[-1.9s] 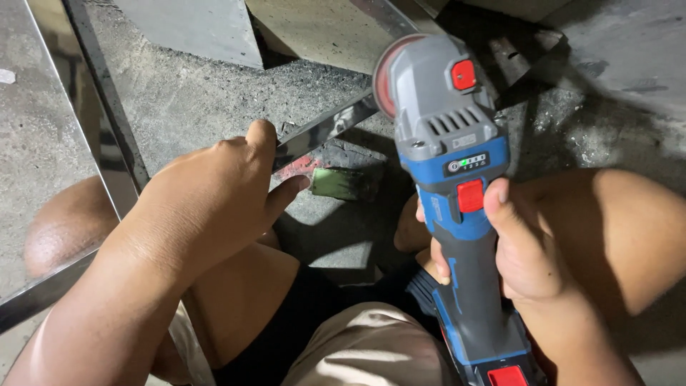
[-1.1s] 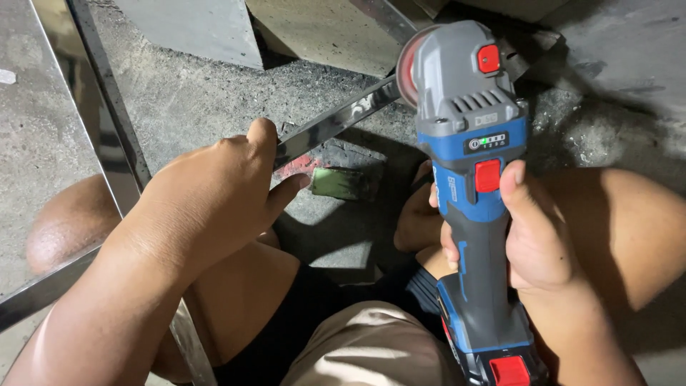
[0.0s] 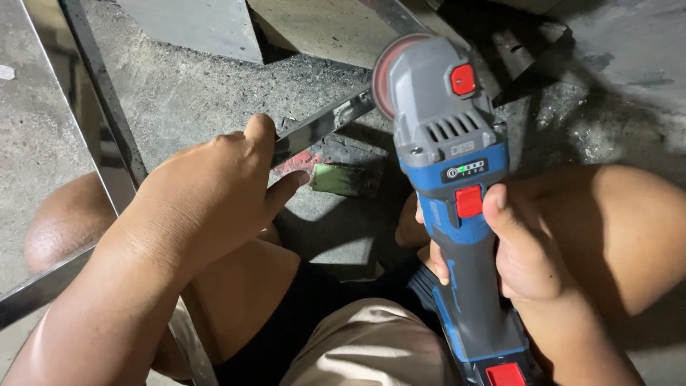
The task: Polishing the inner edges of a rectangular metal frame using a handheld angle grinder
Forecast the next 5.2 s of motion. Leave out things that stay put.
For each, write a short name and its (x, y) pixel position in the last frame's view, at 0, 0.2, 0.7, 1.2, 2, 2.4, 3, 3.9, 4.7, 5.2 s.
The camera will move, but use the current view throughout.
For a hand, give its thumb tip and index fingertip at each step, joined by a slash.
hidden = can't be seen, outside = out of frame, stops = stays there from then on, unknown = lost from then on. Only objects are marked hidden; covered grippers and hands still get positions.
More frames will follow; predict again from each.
blue and gray cordless angle grinder: (458, 203) (461, 200) (457, 205) (470, 197) (469, 199) (468, 199) (456, 203) (474, 186) (493, 184) (470, 190)
right hand: (496, 192)/(428, 204) (501, 188)/(429, 208) (496, 195)/(429, 211) (508, 185)/(436, 196) (509, 187)/(430, 202) (507, 186)/(433, 197) (495, 189)/(423, 210) (518, 171)/(438, 183) (544, 171)/(454, 186) (505, 176)/(437, 197)

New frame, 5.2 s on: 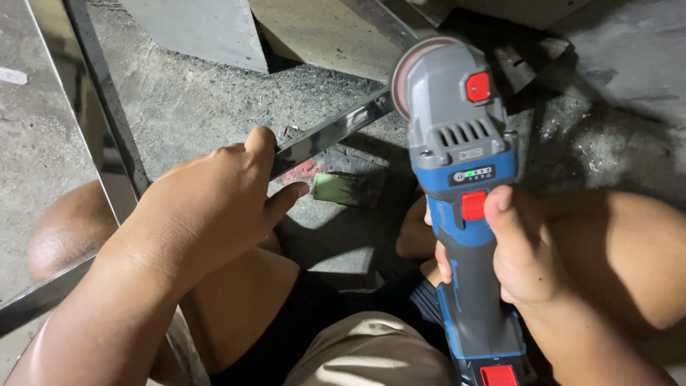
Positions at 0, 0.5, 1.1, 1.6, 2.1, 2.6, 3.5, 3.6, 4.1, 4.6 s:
blue and gray cordless angle grinder: (466, 206) (463, 203) (455, 207) (462, 202) (463, 196) (455, 203) (449, 204) (454, 200) (453, 201) (477, 194)
right hand: (501, 194)/(434, 211) (501, 188)/(430, 210) (492, 192)/(420, 226) (499, 186)/(429, 214) (500, 176)/(429, 210) (492, 183)/(422, 207) (490, 186)/(417, 217) (492, 180)/(417, 198) (488, 184)/(421, 216) (530, 176)/(437, 194)

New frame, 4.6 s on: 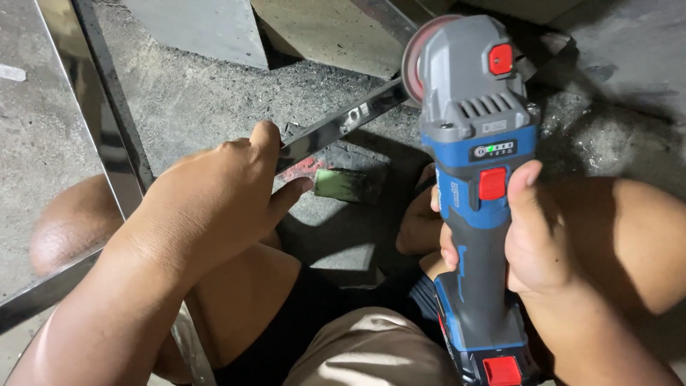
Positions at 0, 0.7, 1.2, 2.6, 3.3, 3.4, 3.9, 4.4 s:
blue and gray cordless angle grinder: (479, 189) (460, 192) (464, 189) (449, 205) (450, 205) (451, 203) (471, 191) (466, 193)
right hand: (533, 169)/(439, 189) (503, 171)/(429, 197) (509, 165)/(426, 208) (493, 187)/(419, 221) (494, 184)/(418, 212) (496, 183)/(419, 218) (516, 168)/(436, 197) (509, 170)/(430, 195)

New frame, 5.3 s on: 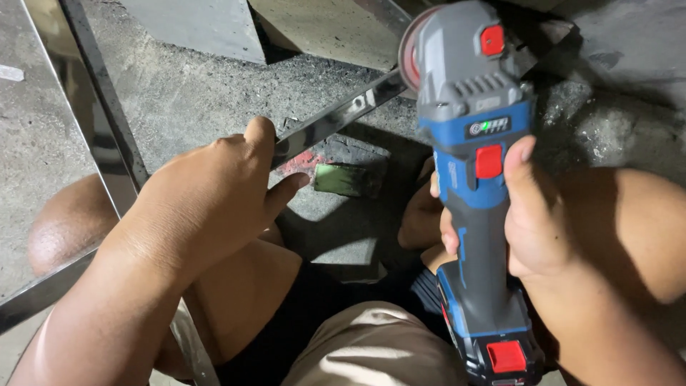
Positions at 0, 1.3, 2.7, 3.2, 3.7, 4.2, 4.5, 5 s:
blue and gray cordless angle grinder: (477, 174) (456, 195) (467, 196) (462, 202) (452, 211) (472, 198) (456, 207) (466, 199)
right hand: (527, 144)/(440, 178) (502, 173)/(421, 205) (511, 179)/(434, 207) (507, 184)/(428, 207) (495, 195)/(422, 219) (516, 180)/(438, 201) (501, 187)/(424, 217) (510, 182)/(432, 207)

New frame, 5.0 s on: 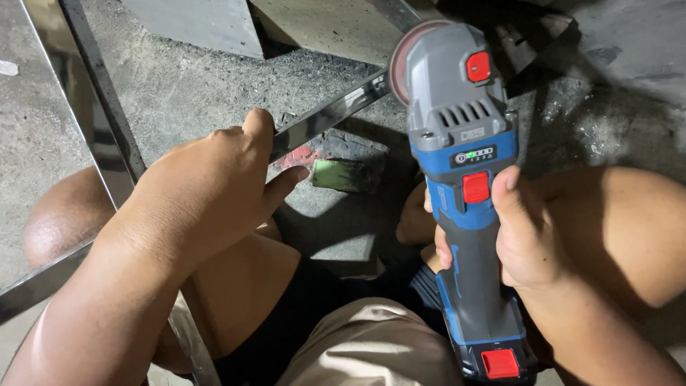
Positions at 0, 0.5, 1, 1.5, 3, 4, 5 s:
blue and gray cordless angle grinder: (465, 192) (466, 190) (460, 190) (504, 177) (460, 195) (466, 188) (454, 200)
right hand: (510, 174)/(431, 200) (508, 170)/(429, 188) (506, 167)/(427, 198) (483, 202)/(470, 168) (434, 226)/(426, 204) (439, 211)/(431, 192) (431, 230)/(418, 203)

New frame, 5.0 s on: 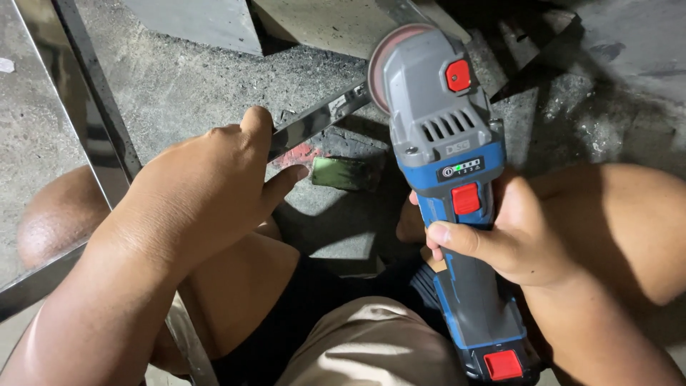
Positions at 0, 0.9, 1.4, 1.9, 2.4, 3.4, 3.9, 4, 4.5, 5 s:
blue and gray cordless angle grinder: (456, 200) (477, 184) (469, 191) (490, 177) (485, 179) (479, 181) (481, 175) (472, 180) (474, 180) (455, 195)
right hand: (432, 231)/(419, 203) (449, 208)/(441, 182) (444, 216)/(434, 200) (461, 199)/(453, 172) (455, 204)/(447, 177) (450, 205)/(443, 174) (450, 198)/(445, 172) (444, 205)/(438, 176) (444, 202)/(440, 174) (428, 223)/(419, 198)

